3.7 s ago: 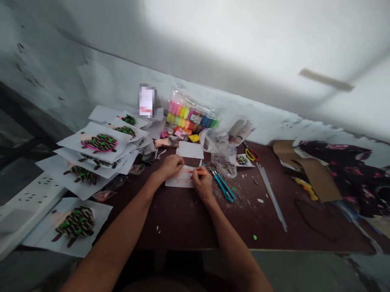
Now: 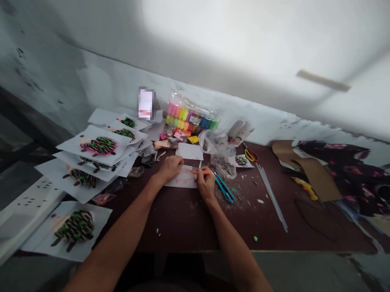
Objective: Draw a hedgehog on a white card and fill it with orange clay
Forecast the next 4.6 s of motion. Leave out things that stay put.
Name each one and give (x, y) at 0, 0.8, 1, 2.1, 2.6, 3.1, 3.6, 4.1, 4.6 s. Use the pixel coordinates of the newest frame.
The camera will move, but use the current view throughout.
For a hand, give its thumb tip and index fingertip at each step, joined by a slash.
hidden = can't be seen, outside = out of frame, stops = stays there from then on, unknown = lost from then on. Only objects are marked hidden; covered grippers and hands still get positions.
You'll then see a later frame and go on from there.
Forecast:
left hand: (178, 164)/(181, 166) (180, 166)/(183, 167) (180, 165)/(182, 167) (186, 173)/(185, 168) stops

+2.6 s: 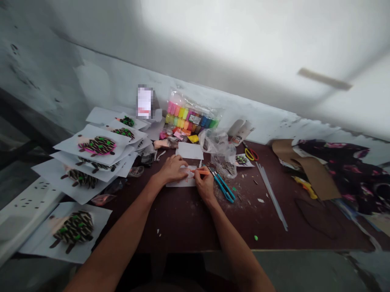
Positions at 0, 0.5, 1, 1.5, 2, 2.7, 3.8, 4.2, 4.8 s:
left hand: (185, 173)/(186, 168) (185, 173)/(187, 167) (185, 173)/(187, 167) (185, 174)/(186, 167) (185, 173)/(187, 167) (185, 173)/(188, 168) (176, 161)/(182, 160) (175, 165)/(176, 165) (175, 165)/(177, 164)

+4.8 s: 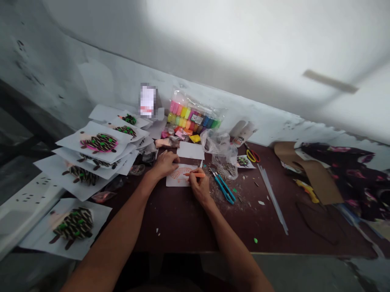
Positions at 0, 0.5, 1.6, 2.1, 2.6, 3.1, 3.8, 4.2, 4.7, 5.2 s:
left hand: (176, 165)/(178, 164) (175, 163)/(178, 165) (176, 177)/(179, 168) (176, 178)/(180, 169) (177, 177)/(180, 169) stops

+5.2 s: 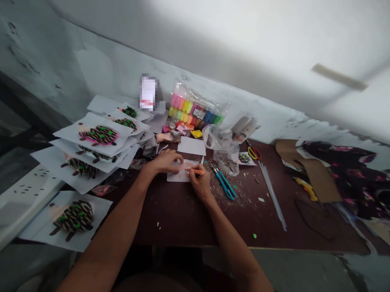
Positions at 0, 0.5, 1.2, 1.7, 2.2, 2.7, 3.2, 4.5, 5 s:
left hand: (177, 170)/(181, 164) (177, 170)/(181, 164) (179, 169)/(182, 164) (179, 169)/(183, 164) (179, 169)/(183, 164) (176, 159)/(179, 157) (176, 157)/(178, 159) (182, 172)/(188, 166) (183, 172)/(187, 166)
right hand: (190, 169)/(191, 172) (194, 168)/(194, 172) (192, 167)/(192, 171) (192, 168)/(192, 172) (193, 168)/(193, 172) (199, 166)/(199, 171) (197, 166)/(194, 169) (196, 167)/(196, 171) (194, 166)/(193, 171)

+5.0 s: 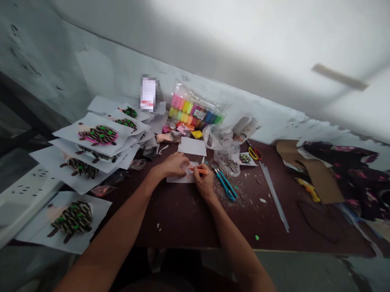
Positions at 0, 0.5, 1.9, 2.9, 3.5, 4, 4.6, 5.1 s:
left hand: (183, 172)/(188, 166) (183, 172)/(188, 166) (184, 160)/(188, 160) (181, 160)/(183, 161) (188, 167)/(190, 164) (186, 173)/(190, 164) stops

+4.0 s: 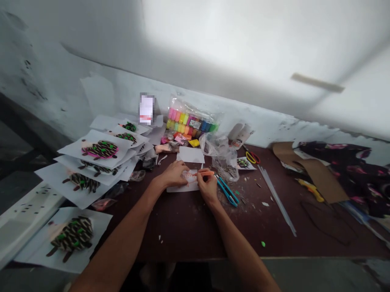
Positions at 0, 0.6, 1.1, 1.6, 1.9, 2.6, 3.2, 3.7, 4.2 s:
left hand: (185, 181)/(189, 172) (186, 181)/(190, 174) (187, 182)/(190, 174) (188, 181)/(190, 174) (188, 182)/(190, 174) (186, 180)/(190, 174) (186, 181)/(189, 174) (182, 173)/(188, 170) (180, 162)/(185, 160)

